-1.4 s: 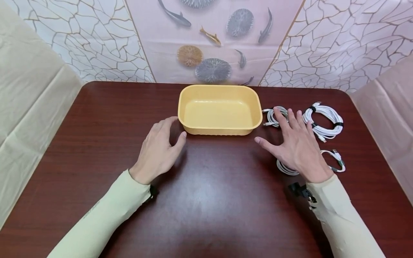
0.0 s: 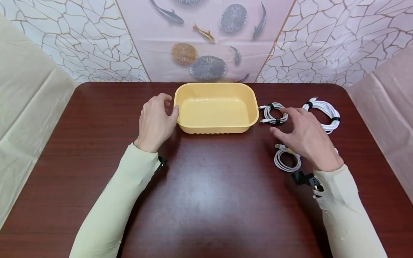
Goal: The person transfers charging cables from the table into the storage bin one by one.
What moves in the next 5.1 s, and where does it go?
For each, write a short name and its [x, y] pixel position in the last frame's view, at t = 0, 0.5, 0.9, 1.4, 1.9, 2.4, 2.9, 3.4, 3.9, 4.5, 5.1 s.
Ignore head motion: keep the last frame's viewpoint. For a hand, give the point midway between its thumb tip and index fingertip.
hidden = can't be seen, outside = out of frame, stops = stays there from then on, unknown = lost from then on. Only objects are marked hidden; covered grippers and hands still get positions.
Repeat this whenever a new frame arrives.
right hand: [280, 120] [286, 121] [287, 123] [297, 126] [302, 129] [313, 131] [320, 134] [326, 142] [328, 148] stops

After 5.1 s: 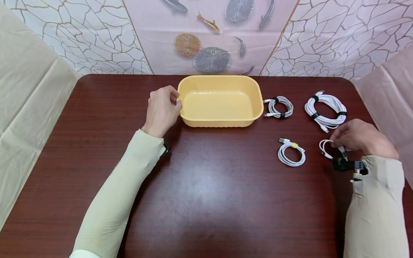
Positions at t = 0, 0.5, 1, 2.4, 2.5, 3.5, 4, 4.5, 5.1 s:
short white coiled cable with green ties: [332, 149] [331, 148] [330, 148] [328, 141] [328, 140] [321, 134] [316, 129] [314, 126] [309, 122]
right hand: [336, 144] [335, 143] [335, 142] [335, 133] [335, 131] [328, 125] [323, 120] [321, 117] [317, 113]

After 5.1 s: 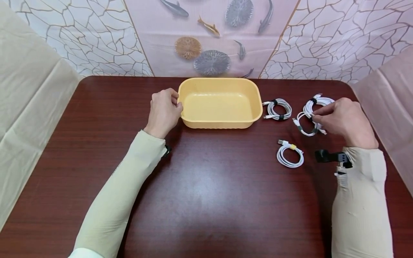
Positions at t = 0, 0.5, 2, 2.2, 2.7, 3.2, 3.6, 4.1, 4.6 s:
short white coiled cable with green ties: [307, 124] [305, 122] [296, 114] [294, 113] [292, 111] [290, 109] [287, 108] [285, 107] [279, 106]
right hand: [315, 116] [313, 114] [305, 105] [304, 104] [302, 103] [299, 101] [295, 99] [295, 99] [289, 97]

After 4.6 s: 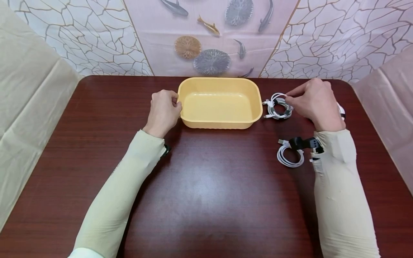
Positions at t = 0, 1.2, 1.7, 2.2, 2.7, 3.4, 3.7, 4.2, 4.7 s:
short white coiled cable with green ties: [279, 105] [269, 104] [266, 103] [262, 102] [257, 102] [252, 103] [249, 103] [246, 105] [244, 108]
right hand: [290, 96] [279, 95] [275, 94] [271, 94] [265, 94] [261, 94] [258, 94] [254, 96] [251, 100]

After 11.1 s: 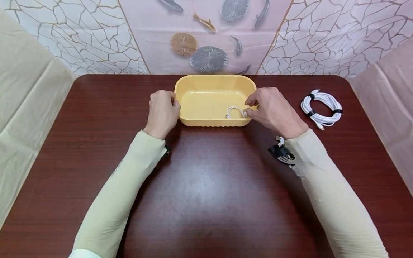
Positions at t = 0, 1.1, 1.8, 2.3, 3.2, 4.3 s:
right hand: [251, 109] [252, 111] [256, 113] [260, 116] [264, 118] [272, 124]

